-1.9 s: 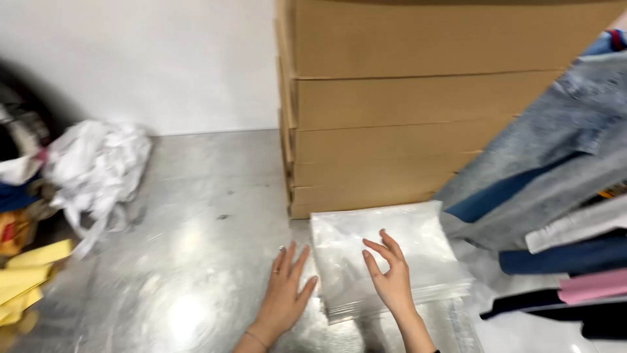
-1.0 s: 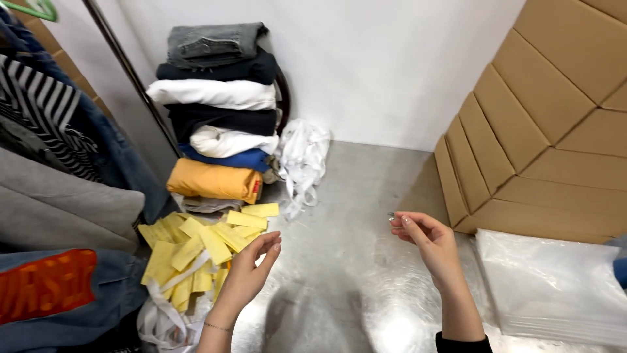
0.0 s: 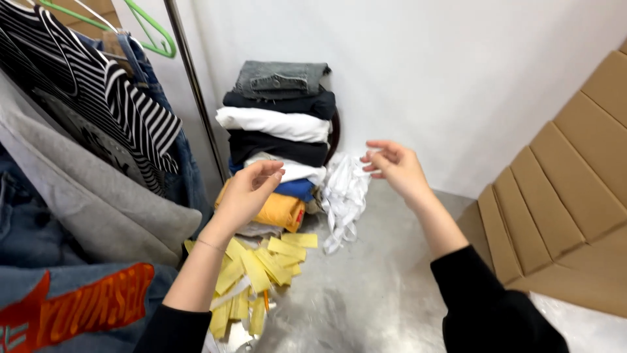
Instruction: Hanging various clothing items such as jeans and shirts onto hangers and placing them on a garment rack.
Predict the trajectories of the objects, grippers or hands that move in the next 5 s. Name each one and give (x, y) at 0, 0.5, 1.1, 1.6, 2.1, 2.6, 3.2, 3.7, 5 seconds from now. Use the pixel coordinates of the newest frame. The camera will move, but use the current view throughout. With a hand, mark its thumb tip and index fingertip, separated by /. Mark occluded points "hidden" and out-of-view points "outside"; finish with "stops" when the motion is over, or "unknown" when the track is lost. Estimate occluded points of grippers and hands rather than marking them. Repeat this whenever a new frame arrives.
gray denim shorts: (281, 79) (281, 79) (284, 63) (307, 218) outside outside outside outside hidden
left hand: (282, 177)/(285, 165) (276, 167)/(280, 158) (246, 162)/(257, 160) (289, 291)/(208, 252) outside unknown
right hand: (369, 155)/(368, 145) (311, 77)/(322, 89) (326, 57)/(325, 60) (388, 185)/(373, 190) (354, 349)/outside outside outside outside unknown

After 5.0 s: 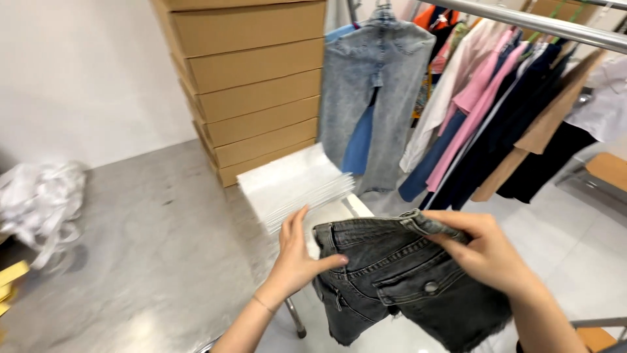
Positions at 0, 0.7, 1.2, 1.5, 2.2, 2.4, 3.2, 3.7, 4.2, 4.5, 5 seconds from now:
gray denim shorts: (407, 279) (482, 233) (504, 219) (522, 233) (526, 239) (502, 246) (335, 261) (277, 267) (197, 297) (161, 287) (163, 288)
white wire hanger: hidden hidden outside outside outside outside (527, 326) (377, 251) (237, 239) (175, 245) (146, 236)
left hand: (346, 261)/(306, 207) (407, 175)/(413, 186) (518, 211)/(499, 209) (532, 207)/(510, 206) (553, 220)/(537, 210) (523, 211)/(516, 212) (344, 182)/(361, 197) (277, 186)/(298, 204) (30, 253)/(93, 231) outside outside
right hand: (432, 236)/(421, 217) (559, 261)/(556, 253) outside outside outside outside unknown

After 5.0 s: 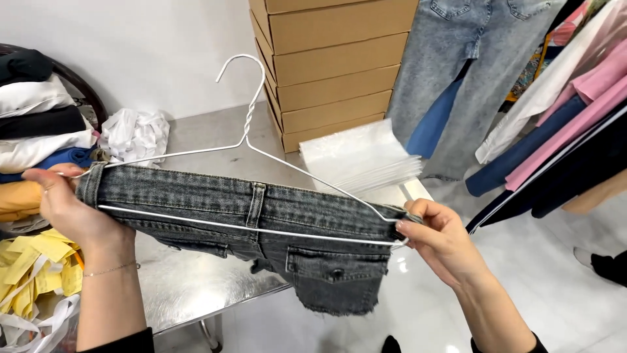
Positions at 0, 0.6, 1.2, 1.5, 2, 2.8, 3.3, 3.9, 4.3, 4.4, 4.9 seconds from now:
gray denim shorts: (260, 230) (329, 240) (541, 216) (566, 117) (479, 68) (479, 76) stops
white wire hanger: (245, 181) (356, 195) (615, 166) (612, 45) (515, 15) (497, 29) stops
black and green collared shirt: (25, 67) (25, 67) (25, 67) (25, 67) (25, 67) (25, 67) (25, 67) (25, 67) (8, 88) (12, 87) outside
left hand: (27, 174)/(76, 181) (173, 163)/(213, 165) (480, 129)/(472, 119) (512, 107)/(498, 101) (431, 83)/(429, 84) (318, 133)/(322, 131) (136, 266)/(146, 257) outside (5, 183)/(19, 178) (15, 186)/(26, 182) outside/(22, 132)
right hand: (401, 223)/(423, 230) (419, 236)/(416, 216) outside (609, 49)/(597, 46) (509, 8)/(509, 15) (392, 103)/(389, 98) (234, 195)/(232, 199) (85, 101)/(88, 88) (15, 76)/(29, 46) (20, 77)/(30, 55) outside

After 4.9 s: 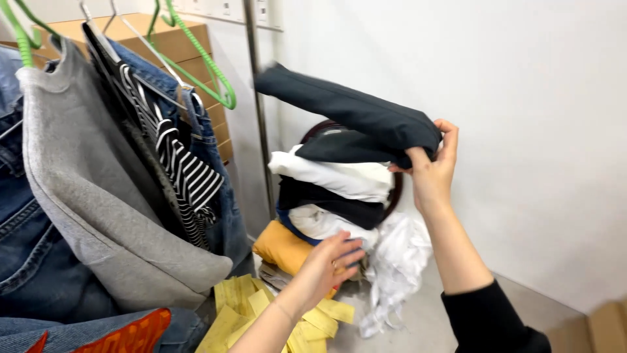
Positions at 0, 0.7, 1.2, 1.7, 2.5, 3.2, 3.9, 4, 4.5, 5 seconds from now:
black and green collared shirt: (353, 113) outside outside hidden hidden hidden hidden hidden hidden hidden
left hand: (341, 234)/(352, 236) outside unknown
right hand: (409, 151)/(432, 134) outside unknown

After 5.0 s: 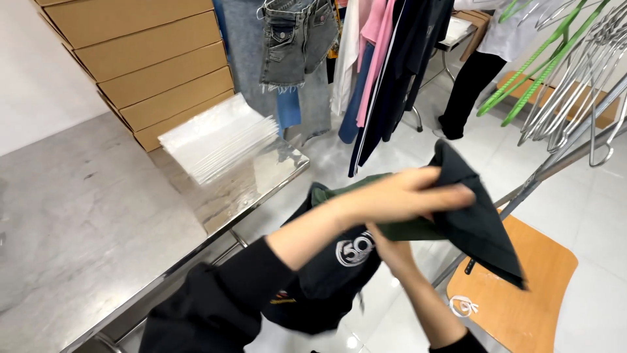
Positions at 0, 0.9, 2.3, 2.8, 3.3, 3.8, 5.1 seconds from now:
black and green collared shirt: (362, 245) (414, 278) (397, 247) (375, 164) (390, 141) (367, 142) (352, 159)
green plastic hanger: (524, 67) (524, 67) (524, 67) (545, 55) (499, 66) (428, 125) (434, 132)
left hand: (445, 195)/(449, 193) (359, 203)/(364, 220) (371, 159)/(375, 156) (411, 83)/(409, 89) (404, 67)/(406, 64) (370, 66)/(380, 58) (372, 62)/(356, 65)
right hand: (354, 212)/(370, 212) (453, 275)/(459, 255) (493, 234)/(475, 223) (497, 96)/(542, 72) (486, 90)/(501, 79) (441, 168)/(444, 151) (399, 152)/(404, 140)

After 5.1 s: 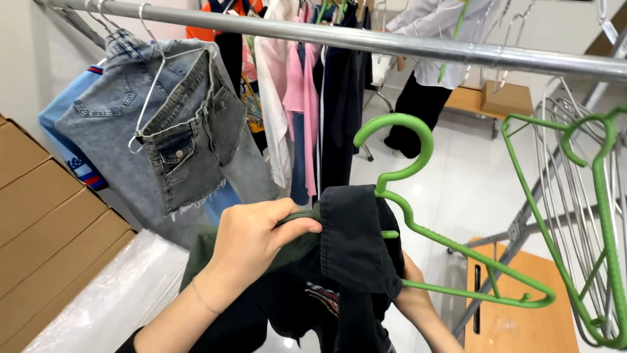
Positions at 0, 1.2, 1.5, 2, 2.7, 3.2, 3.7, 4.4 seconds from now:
black and green collared shirt: (318, 275) (327, 290) (346, 299) (362, 244) (242, 174) (250, 165) stops
green plastic hanger: (416, 245) (315, 245) (362, 232) (388, 178) (202, 51) (198, 50) hidden hidden
left hand: (314, 226)/(290, 226) (252, 251)/(244, 251) (265, 243)/(244, 238) (264, 234)/(240, 215) (219, 172)/(228, 170) (166, 261)/(180, 252) outside outside
right hand: (378, 272)/(379, 251) (399, 264)/(384, 259) (455, 263)/(442, 250) (430, 228)/(428, 221) (209, 126)/(215, 116) (212, 164)/(223, 140) (229, 252)/(233, 238) outside

